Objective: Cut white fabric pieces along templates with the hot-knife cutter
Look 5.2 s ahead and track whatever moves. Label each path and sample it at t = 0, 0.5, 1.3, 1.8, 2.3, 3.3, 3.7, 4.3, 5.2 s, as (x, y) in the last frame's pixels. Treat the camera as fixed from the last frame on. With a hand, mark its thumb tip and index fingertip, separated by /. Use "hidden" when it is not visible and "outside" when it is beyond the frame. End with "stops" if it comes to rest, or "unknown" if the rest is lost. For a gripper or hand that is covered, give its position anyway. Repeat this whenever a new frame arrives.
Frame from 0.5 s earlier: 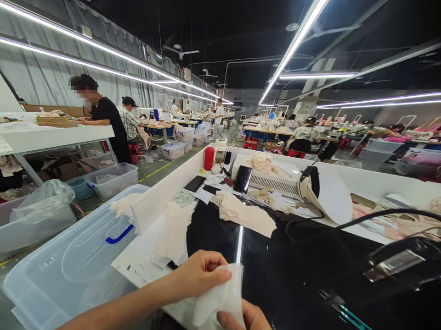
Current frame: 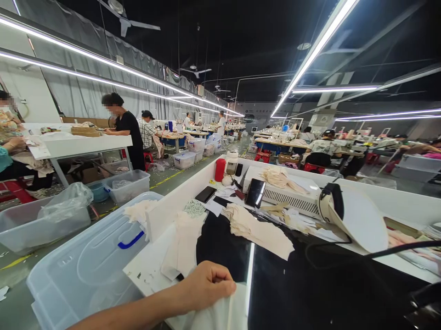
black hot-knife cutter: (429, 307) (429, 307) (429, 307) (429, 307) (429, 307) (375, 325) outside (364, 326) outside
white fabric piece with template: (222, 313) (255, 278) (252, 296) (254, 294) (258, 298) (252, 295) stops
left hand: (233, 289)/(228, 299) (247, 279)/(243, 274) outside/(254, 306) (249, 329)/(254, 306) (248, 328)/(255, 311) outside outside outside outside

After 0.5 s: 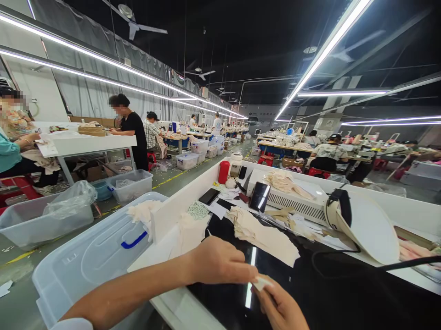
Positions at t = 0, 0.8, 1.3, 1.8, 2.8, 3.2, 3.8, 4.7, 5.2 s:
white fabric piece with template: (260, 284) (256, 302) (258, 301) (262, 305) (257, 302) (256, 301) stops
left hand: (253, 284)/(247, 279) outside/(258, 313) outside/(258, 313) outside/(259, 319) outside outside outside outside outside
right hand: (255, 284)/(247, 281) (291, 299)/(265, 275) unknown

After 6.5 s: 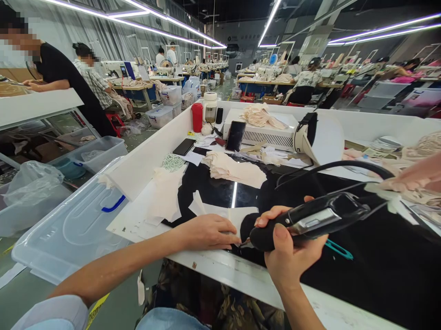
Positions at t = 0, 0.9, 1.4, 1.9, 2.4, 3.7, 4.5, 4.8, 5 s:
black hot-knife cutter: (308, 222) (306, 219) (305, 217) (300, 215) (300, 215) (294, 220) (319, 188) (314, 187) (314, 188)
white fabric piece with template: (226, 216) (224, 216) (223, 215) (224, 215) (224, 214) (225, 217) (216, 225) stops
left hand: (233, 248)/(240, 243) (232, 247)/(236, 239) (231, 245)/(236, 240) (230, 244)/(236, 239) (230, 244)/(235, 240) (229, 247)/(236, 243) (246, 232)/(251, 225) (247, 231)/(251, 224) (244, 230)/(249, 223)
right hand: (272, 219)/(308, 199) (272, 217)/(308, 198) (272, 216)/(308, 197) (269, 212)/(292, 211) (266, 213)/(301, 199) (262, 218)/(286, 214) (292, 187)/(311, 189) (287, 186)/(309, 190) (286, 187)/(308, 189)

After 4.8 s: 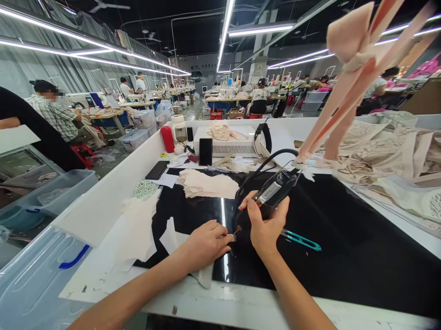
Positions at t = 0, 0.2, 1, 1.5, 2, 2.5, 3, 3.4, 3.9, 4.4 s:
black hot-knife cutter: (269, 194) (269, 195) (267, 194) (267, 193) (271, 198) (274, 200) (280, 204) (280, 204) (265, 201) (274, 203)
left hand: (229, 249)/(232, 240) (227, 248)/(230, 239) (227, 248)/(229, 240) (227, 248)/(229, 240) (228, 248)/(229, 240) (224, 248)/(228, 240) (217, 251)/(221, 249) (218, 250)/(221, 252) stops
right hand: (248, 198)/(266, 197) (247, 198)/(265, 197) (248, 198)/(264, 195) (248, 197)/(264, 195) (250, 201)/(266, 200) (250, 203)/(267, 201) (253, 206)/(273, 206) (255, 206)/(275, 209) (243, 202)/(261, 201) (250, 203)/(267, 207)

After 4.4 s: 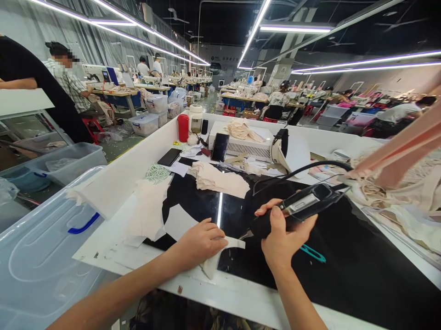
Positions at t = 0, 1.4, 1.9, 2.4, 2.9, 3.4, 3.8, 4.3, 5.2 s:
black hot-knife cutter: (296, 208) (300, 216) (299, 216) (304, 227) (305, 234) (307, 229) (287, 217) (277, 209) (274, 214)
left hand: (222, 244)/(225, 246) (223, 245)/(224, 246) (222, 244)/(224, 246) (211, 244)/(223, 245) (222, 258)/(221, 251) (227, 288)/(230, 252) (228, 289)/(231, 251) (225, 288)/(230, 254) (222, 271)/(223, 249)
right hand: (270, 204)/(287, 211) (272, 213)/(289, 212) (271, 212)/(288, 215) (271, 221)/(295, 227) (269, 226)/(296, 236) (271, 222)/(297, 223) (259, 213)/(279, 212) (253, 207)/(269, 209) (247, 213)/(268, 216)

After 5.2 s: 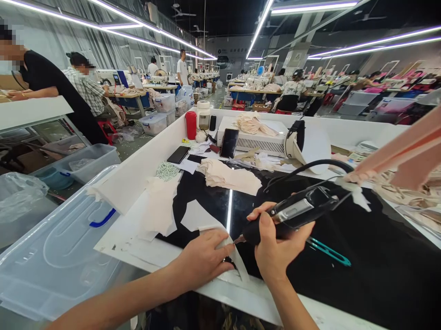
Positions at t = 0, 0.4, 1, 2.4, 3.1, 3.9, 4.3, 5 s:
black hot-knife cutter: (291, 212) (288, 207) (292, 208) (305, 224) (306, 226) (307, 228) (310, 227) (307, 219)
left hand: (234, 268)/(234, 247) (232, 276)/(233, 249) (231, 278)/(233, 249) (218, 251)/(217, 250) (233, 258)/(237, 257) (231, 256)/(235, 254) (230, 257)/(235, 253) (226, 257)/(234, 254)
right hand: (260, 210)/(283, 214) (261, 204)/(281, 208) (261, 204)/(280, 208) (275, 220)/(298, 214) (273, 223)/(297, 214) (274, 224)/(304, 208) (273, 224)/(306, 207) (272, 214)/(301, 199)

